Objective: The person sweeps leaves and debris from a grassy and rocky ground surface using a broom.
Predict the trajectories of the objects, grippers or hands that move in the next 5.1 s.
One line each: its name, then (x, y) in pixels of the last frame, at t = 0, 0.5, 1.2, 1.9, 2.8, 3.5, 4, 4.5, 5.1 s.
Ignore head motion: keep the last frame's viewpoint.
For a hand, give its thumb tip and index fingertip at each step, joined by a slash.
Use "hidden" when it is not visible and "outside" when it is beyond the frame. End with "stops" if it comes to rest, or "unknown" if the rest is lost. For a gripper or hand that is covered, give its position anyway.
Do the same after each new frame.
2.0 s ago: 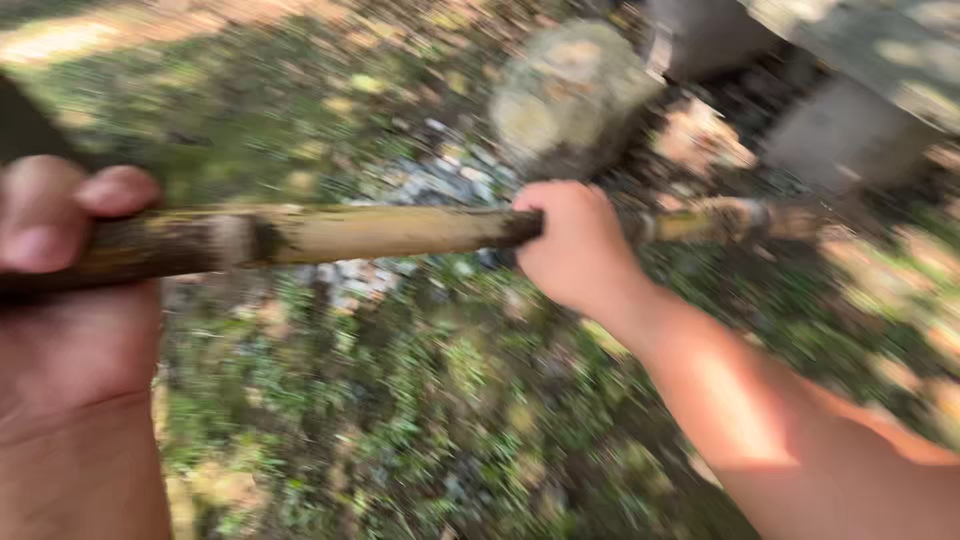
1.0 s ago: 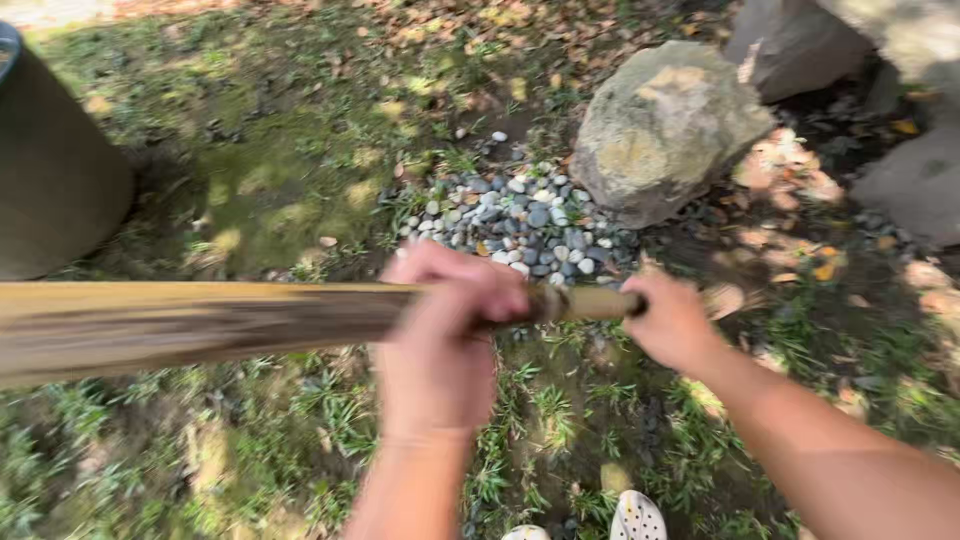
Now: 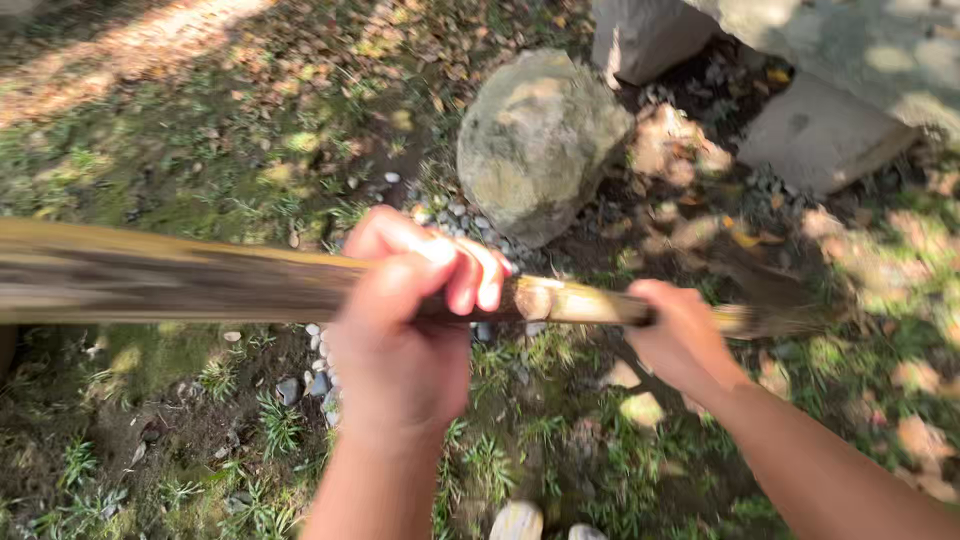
bamboo-handled stick broom: (593, 306) (544, 241) (591, 247) (634, 205) (768, 324) (602, 110) (616, 97) (623, 31) outside
left hand: (431, 248)/(423, 264) (414, 170)/(402, 185) (448, 120)/(433, 143) (539, 72)/(550, 122) (659, 137)/(651, 159) outside outside outside outside
right hand: (632, 321)/(617, 305) (577, 261)/(559, 248) (625, 285)/(639, 285) (635, 251)/(627, 229) (773, 394)/(761, 363) (631, 183)/(635, 170) (647, 180)/(661, 157) (640, 118)/(649, 93) (583, 5)/outside

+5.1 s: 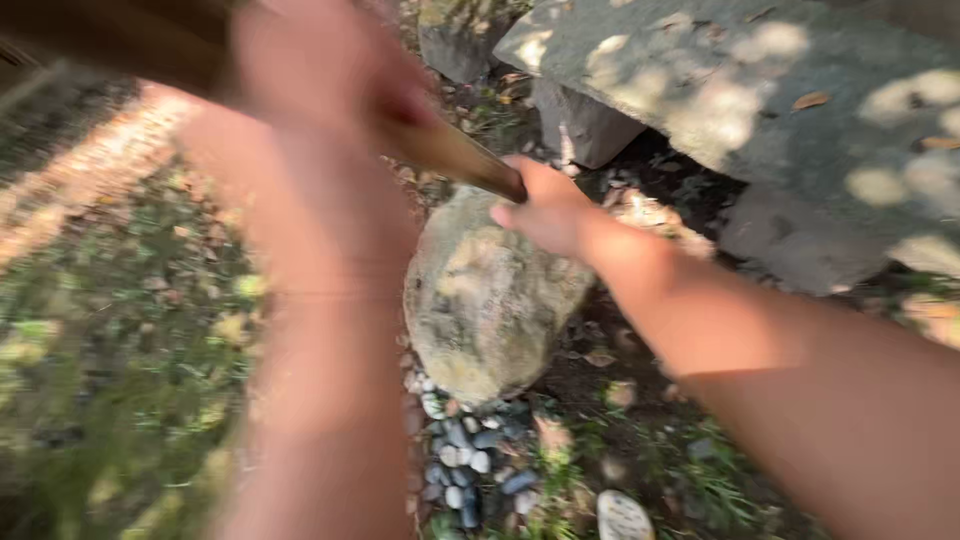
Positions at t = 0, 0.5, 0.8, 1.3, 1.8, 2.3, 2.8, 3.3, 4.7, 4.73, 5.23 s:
bamboo-handled stick broom: (473, 165) (511, 123) (537, 163) (593, 203) (446, 91) (426, 128) (461, 103) (474, 107) (505, 61) (514, 79) (507, 80)
left hand: (355, 25)/(385, 92) outside/(387, 1) outside (457, 33)/(452, 66) outside outside/(262, 15) outside outside outside outside outside
right hand: (504, 217)/(509, 173) (536, 209)/(552, 188) (562, 245)/(573, 231) (644, 274)/(655, 249) (492, 158)/(484, 138) (497, 200)/(503, 176) (535, 190)/(544, 156) (546, 192)/(546, 172) (523, 149)/(528, 152) (532, 154)/(538, 163) (528, 160)/(521, 150)

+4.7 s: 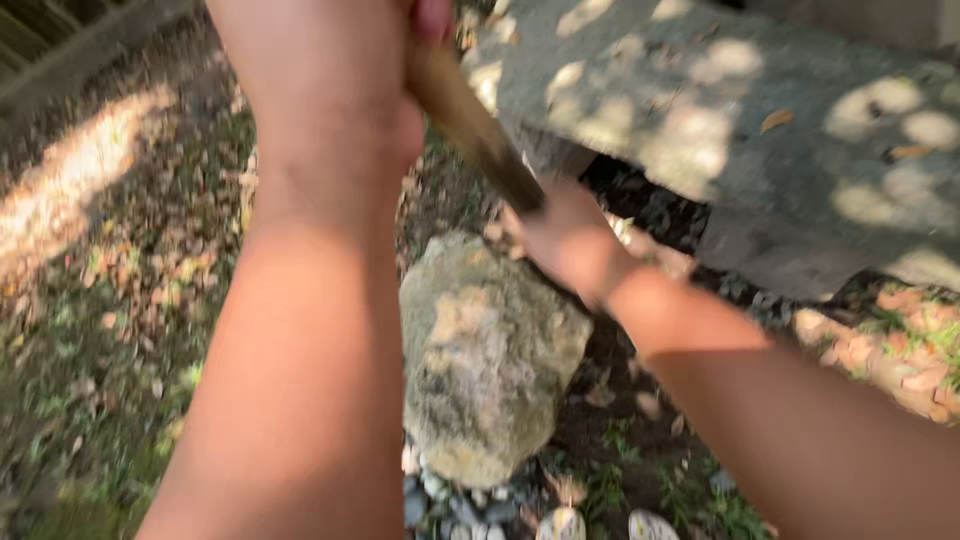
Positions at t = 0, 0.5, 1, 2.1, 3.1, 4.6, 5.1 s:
bamboo-handled stick broom: (492, 153) (490, 170) (657, 193) outside outside outside outside
left hand: outside outside outside/(587, 72) outside outside outside outside
right hand: (511, 217)/(518, 224) (511, 233)/(500, 220) (674, 266)/(668, 261) (645, 531)/(613, 473) outside outside/(731, 526) outside/(826, 500)

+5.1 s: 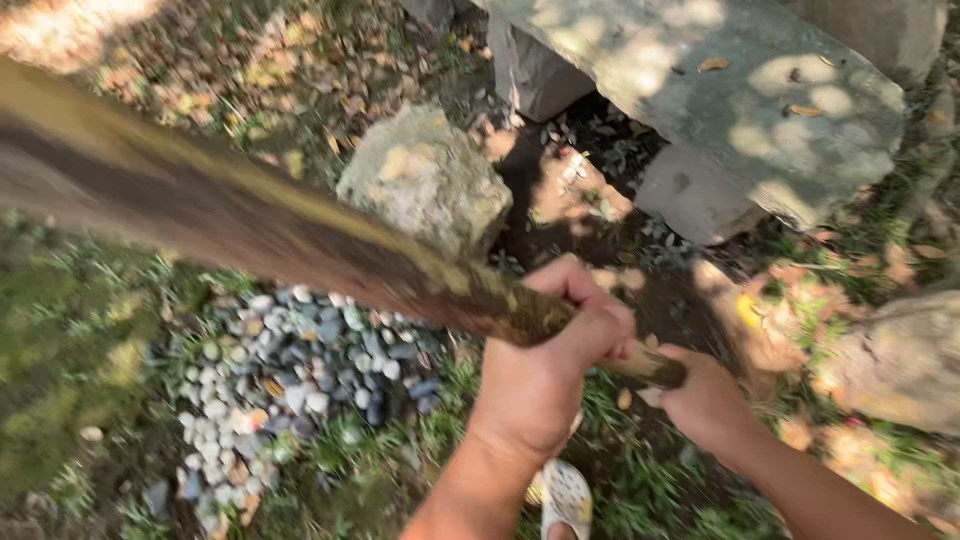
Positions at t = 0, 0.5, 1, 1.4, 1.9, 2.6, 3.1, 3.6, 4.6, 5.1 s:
bamboo-handled stick broom: (642, 364) (615, 300) (697, 375) (647, 285) (712, 291) (597, 335) (664, 448) outside outside outside
left hand: (629, 308)/(610, 319) (739, 312)/(720, 314) (732, 332)/(722, 334) (583, 129)/(551, 191) outside/(894, 321) (447, 311)/(474, 356) (509, 509)/(493, 537) outside outside outside
right hand: (650, 367)/(650, 331) (700, 384)/(704, 321) (687, 407)/(681, 368) (662, 350)/(642, 319) (704, 370)/(695, 346) (654, 369)/(631, 336) (704, 441)/(703, 379) (752, 538)/(721, 501) outside/(766, 522) outside/(783, 527)

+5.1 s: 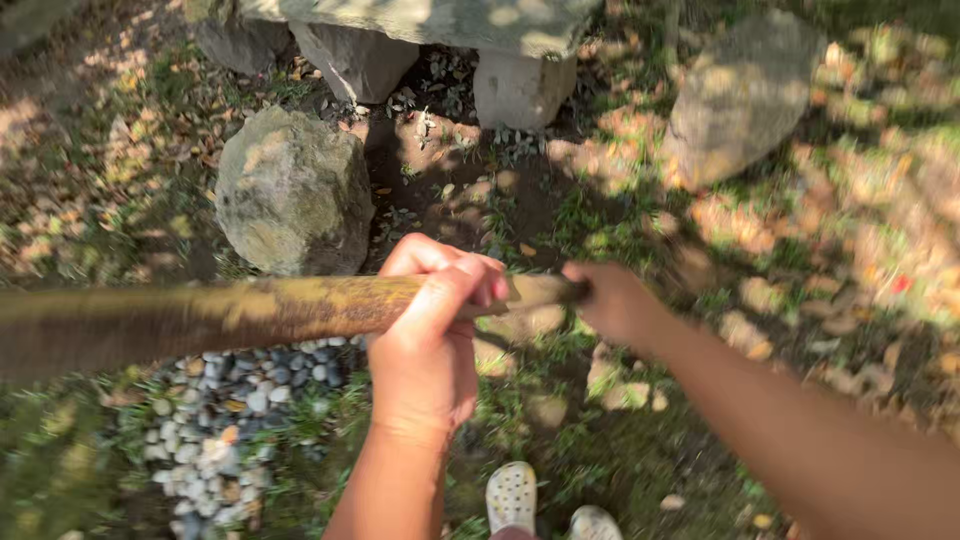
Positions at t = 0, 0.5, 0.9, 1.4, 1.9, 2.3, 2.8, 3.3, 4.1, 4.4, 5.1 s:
bamboo-handled stick broom: (533, 291) (316, 253) (344, 239) (382, 192) (447, 148) (455, 83) (465, 48) outside (472, 71) (400, 27) outside
left hand: (469, 261)/(458, 274) (66, 213)/(90, 244) (63, 146)/(72, 172) (270, 146)/(259, 155) (373, 66)/(365, 74) outside/(384, 5) outside outside outside outside outside
right hand: (584, 304)/(564, 287) (395, 274)/(379, 257) (465, 282)/(452, 268) (443, 218)/(435, 194) (508, 190)/(493, 167) (496, 136)/(486, 126) (516, 98)/(517, 91) (515, 62)/(505, 48) (513, 131)/(513, 120) (472, 110)/(474, 96) outside

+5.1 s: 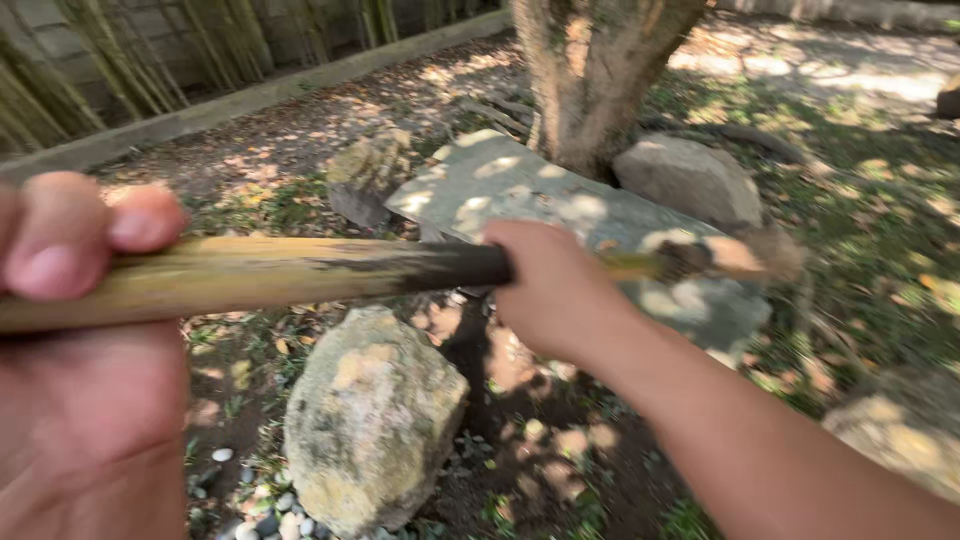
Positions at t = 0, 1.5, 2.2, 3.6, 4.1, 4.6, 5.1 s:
bamboo-handled stick broom: (420, 267) (246, 250) (422, 279) (684, 234) (896, 417) outside outside
left hand: (80, 186)/(111, 249) outside (297, 234)/(294, 244) (637, 38)/(595, 105) (887, 258)/(878, 265) outside outside
right hand: (509, 294)/(495, 267) (362, 277)/(355, 250) (494, 304)/(495, 297) (699, 324)/(700, 304) (893, 511)/(881, 500) outside outside

